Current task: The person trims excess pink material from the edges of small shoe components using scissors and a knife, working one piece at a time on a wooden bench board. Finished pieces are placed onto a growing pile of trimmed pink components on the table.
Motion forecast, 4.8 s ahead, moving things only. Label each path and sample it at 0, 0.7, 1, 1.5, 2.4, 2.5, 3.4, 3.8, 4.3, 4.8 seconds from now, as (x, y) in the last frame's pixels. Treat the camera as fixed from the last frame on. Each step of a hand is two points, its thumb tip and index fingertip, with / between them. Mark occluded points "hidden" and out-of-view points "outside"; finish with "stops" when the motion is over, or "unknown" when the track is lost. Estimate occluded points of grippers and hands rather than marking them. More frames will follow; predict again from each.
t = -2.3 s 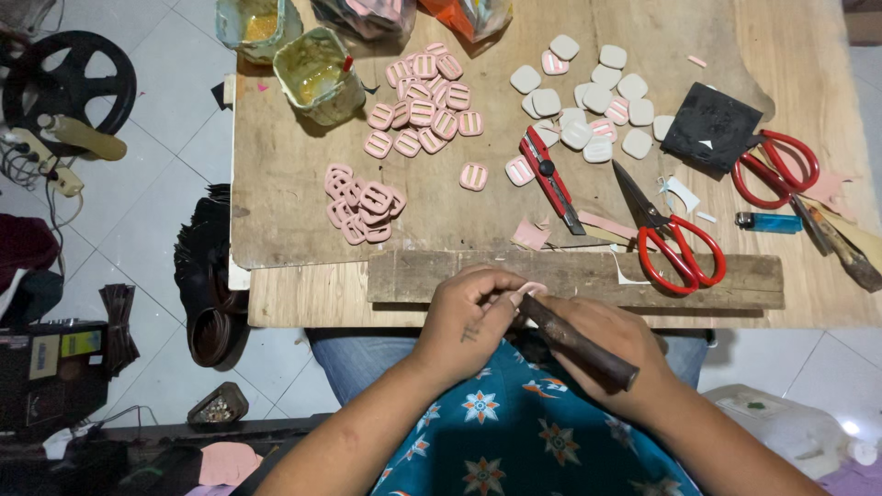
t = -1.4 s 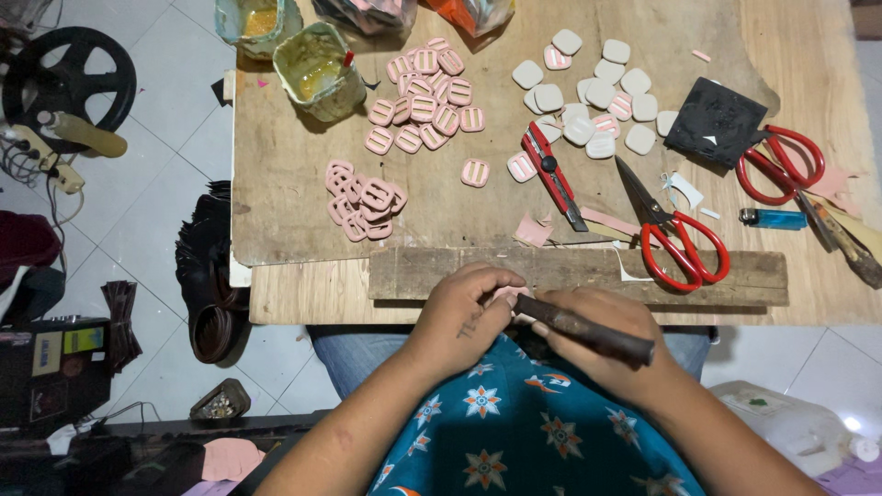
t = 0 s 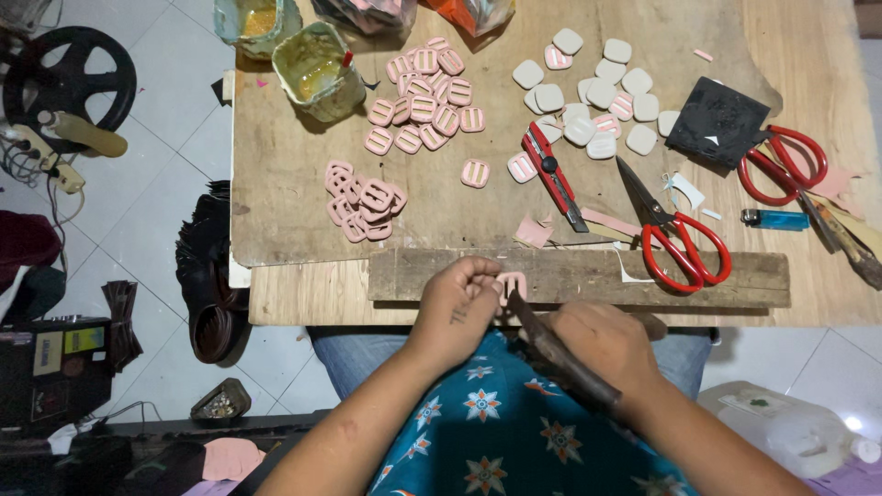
dark hammer with wooden handle: (558, 353) (554, 283) (547, 302) (539, 301) (538, 276) (540, 286) (550, 283) (546, 283) (545, 284) (552, 280)
pink covered buckle: (511, 287) (498, 277) (502, 277) (503, 275) (497, 281) (499, 278) (504, 277) (444, 236) (356, 188) hidden
left hand: (498, 286)/(505, 274) (492, 303)/(490, 291) (495, 301)/(492, 290) (494, 303)/(491, 291) (499, 303)/(492, 294) (499, 303)/(492, 296) (503, 299)/(495, 286) (430, 238)/(436, 227) (349, 189)/(346, 176) (481, 187)/(478, 166)
right hand: (542, 344)/(549, 327) (542, 302)/(538, 272) (545, 325)/(530, 287) (535, 322)/(520, 286) (529, 297)/(522, 265) (532, 309)/(521, 273) (560, 290)/(557, 248) (558, 298)/(555, 255) stops

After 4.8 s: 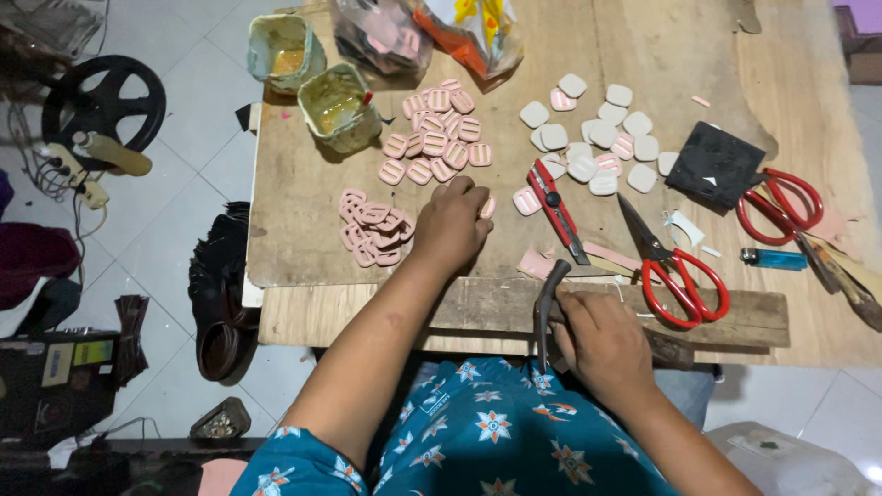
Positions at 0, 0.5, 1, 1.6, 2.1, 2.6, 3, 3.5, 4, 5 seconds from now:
dark hammer with wooden handle: (554, 311) (552, 312) (589, 325) stops
red-handled scissors: (666, 263) (666, 263) (666, 263) (682, 255) (583, 353) (580, 354) (575, 356) (569, 355) (576, 362) (563, 359)
pink covered buckle: (487, 205) (492, 217) (498, 266) (495, 270) (502, 272) (503, 279) (502, 282) (497, 282) (485, 266) (496, 282)
left hand: (488, 218)/(486, 198) (491, 226)/(489, 199) (490, 273)/(489, 253) (485, 273)/(487, 254) (488, 267)/(495, 254) (488, 273)/(500, 262) (486, 274)/(500, 264) (484, 275)/(498, 265) (480, 274)/(486, 255) (477, 264)/(494, 280)
right hand: (557, 328)/(561, 292) (549, 334)/(553, 291) (618, 294)/(628, 271) (686, 292)/(719, 263) (591, 387)/(571, 366) (595, 382)/(565, 374) (578, 382)/(564, 374) (572, 383)/(572, 383) (577, 390)/(564, 372) (566, 389)/(566, 384)

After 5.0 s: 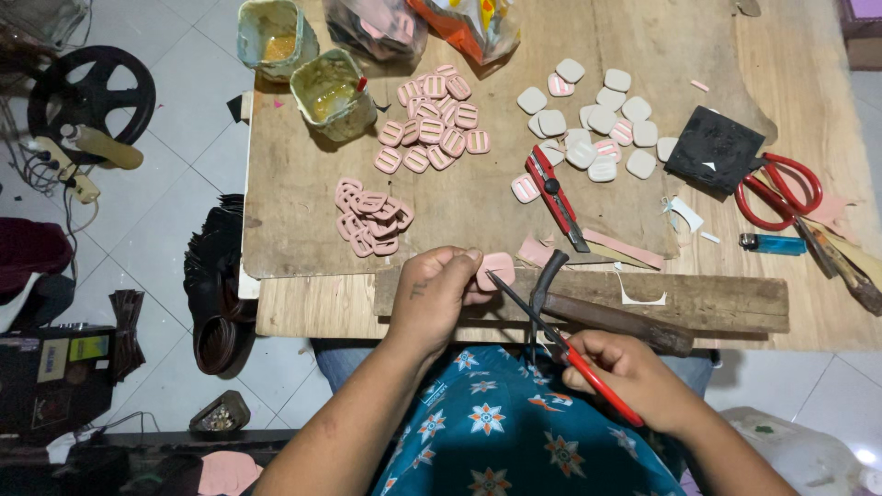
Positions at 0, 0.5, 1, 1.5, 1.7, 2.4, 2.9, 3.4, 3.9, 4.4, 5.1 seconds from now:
red-handled scissors: (562, 346) (564, 343) (572, 345) (571, 336) (569, 335) (566, 340) (580, 345) stops
pink covered buckle: (495, 270) (491, 260) (498, 264) (504, 253) (505, 253) (502, 256) (485, 250) (498, 274) (497, 274) (499, 254) (498, 264)
left hand: (476, 253)/(492, 269) (478, 260)/(481, 271) (477, 256)/(487, 261) (483, 257)/(491, 260) (483, 259)/(493, 260) (481, 259)/(493, 261) (473, 253)/(479, 257) (483, 264)/(491, 275) (481, 265)/(490, 275) (495, 268)/(497, 250) (476, 252)/(491, 261)
right hand: (565, 377)/(565, 371) (568, 379)/(581, 376) (575, 372)/(560, 363) (576, 357)/(554, 356) (582, 349)/(554, 354) (565, 362)/(556, 365) (592, 366)/(565, 372) (589, 368)/(565, 371) (574, 374)/(570, 378) (579, 373)/(563, 365) (579, 366)/(557, 364)

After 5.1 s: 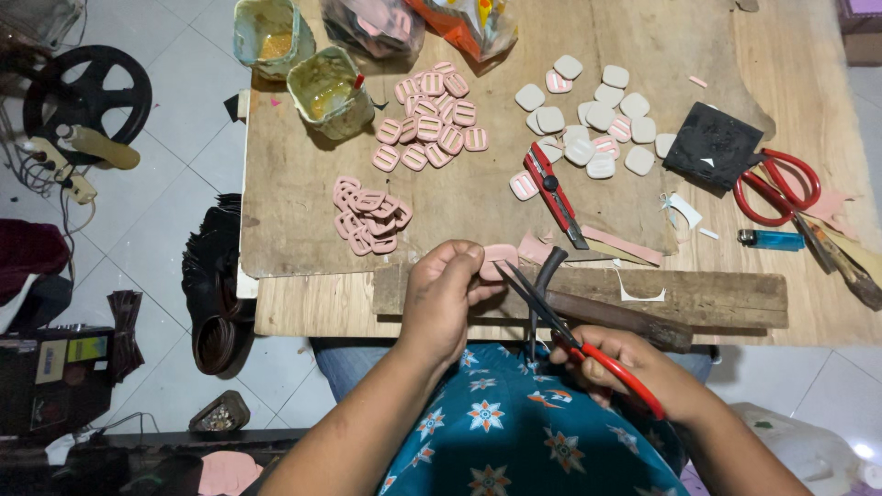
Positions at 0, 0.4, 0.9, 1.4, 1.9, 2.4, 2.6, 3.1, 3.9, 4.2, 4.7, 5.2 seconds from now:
dark hammer with wooden handle: (587, 309) (587, 309) (587, 309) (587, 309) (568, 304) (583, 339) (561, 349) (584, 352) (599, 358) (608, 321) (593, 343) (575, 364)
red-handled scissors: (575, 342) (567, 342) (605, 314) (657, 249) (664, 252) stops
pink covered buckle: (498, 262) (496, 267) (473, 259) (481, 267) (491, 268) (506, 275) (512, 276) (520, 311) (504, 291) (530, 298) (518, 301) (522, 307)
left hand: (475, 249)/(491, 259) (474, 255)/(490, 265) (457, 250)/(469, 249) (475, 279)/(471, 259) (477, 277)/(476, 256) (492, 279)/(492, 266) (503, 288)/(504, 278) (504, 305)/(508, 299) (494, 299)/(498, 282) (524, 316)/(525, 311) (506, 303)/(511, 296) (512, 306)/(512, 307)
right hand: (579, 363)/(557, 361) (569, 370)/(570, 370) (603, 337)/(622, 309) (658, 271)/(680, 262) (572, 327)/(583, 296) (566, 348)/(559, 320) (553, 346)/(541, 316) (543, 352)/(553, 332) (552, 344)/(564, 330) (558, 318)/(558, 298) (547, 341)/(557, 325) (528, 362)/(537, 340)

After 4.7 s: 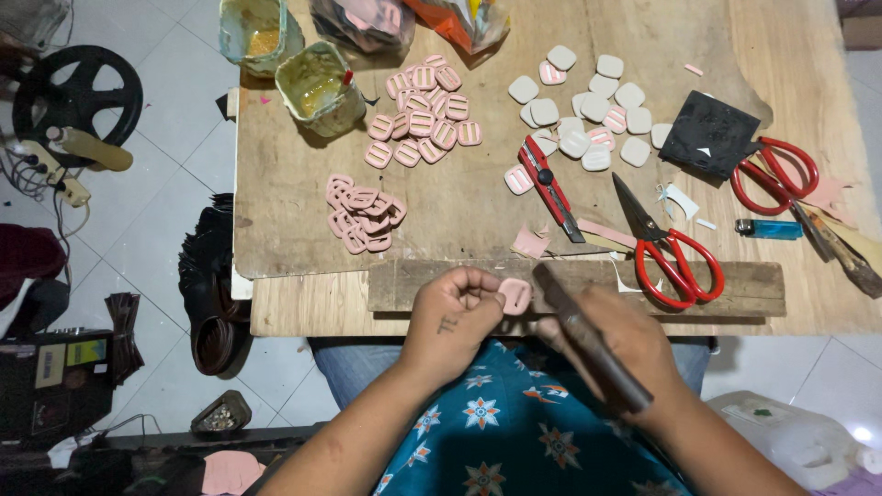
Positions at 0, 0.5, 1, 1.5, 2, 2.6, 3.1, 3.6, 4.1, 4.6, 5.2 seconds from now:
dark hammer with wooden handle: (590, 338) (572, 359) (572, 361) (599, 285) (546, 322) (558, 305) (550, 299) (540, 299) (588, 276) (594, 324) (572, 339)
pink covered buckle: (514, 296) (518, 303) (519, 299) (499, 282) (499, 282) (502, 286) (499, 287) (498, 286) (509, 280) (504, 276) (515, 289)
left hand: (502, 299)/(507, 291) (508, 302)/(509, 303) (504, 296)/(505, 295) (497, 310)/(499, 296) (493, 305)/(491, 294) (501, 309)/(496, 255) (503, 308)/(496, 256) (498, 308)/(488, 255) (505, 305)/(508, 280) (490, 278)/(495, 258) (505, 295)/(512, 280)
right hand: (544, 337)/(553, 320) (526, 358)/(533, 336) (535, 367)/(544, 346) (581, 316)/(591, 303) (539, 333)/(521, 289) (543, 326)/(535, 292) (534, 318)/(530, 275) (526, 317)/(518, 276) (589, 300)/(575, 279) (569, 341)/(570, 298) (551, 344)/(545, 306)

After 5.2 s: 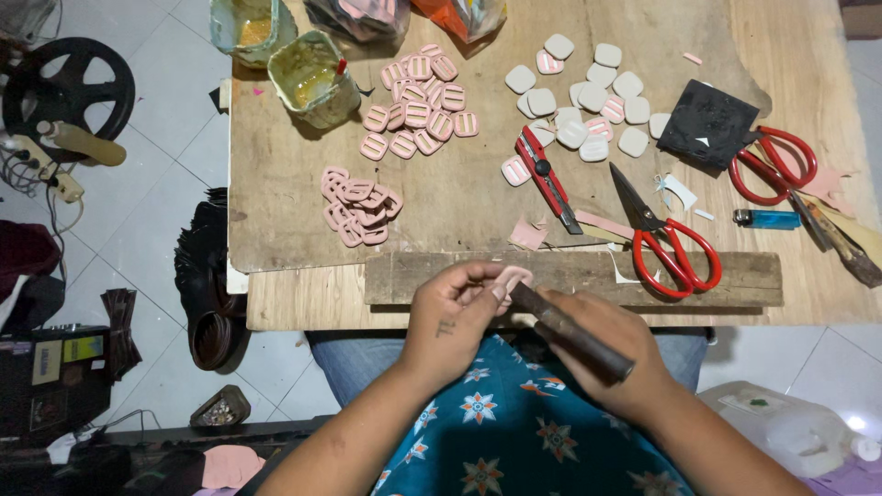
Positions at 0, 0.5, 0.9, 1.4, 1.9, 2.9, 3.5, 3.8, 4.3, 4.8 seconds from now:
dark hammer with wooden handle: (569, 331) (562, 342) (560, 342) (568, 326) (559, 339) (551, 348) (584, 274) (541, 275) (546, 286) (557, 287)
pink covered buckle: (513, 281) (508, 278) (514, 291) (502, 289) (508, 301) (503, 301) (495, 272) stops
left hand: (502, 287)/(510, 272) (494, 279)/(499, 274) (500, 293)/(510, 288) (491, 295)/(504, 279) (496, 302)/(513, 294) (504, 301)/(514, 293) (483, 305)/(489, 290) (498, 295)/(490, 261) stops
right hand: (548, 335)/(543, 298) (551, 342)/(542, 304) (541, 349)/(534, 313) (538, 338)/(538, 308) (538, 340)/(526, 304) (531, 359)/(527, 312) (564, 309)/(576, 289) (536, 300)/(529, 263) (547, 312)/(529, 267) (554, 311)/(536, 268)

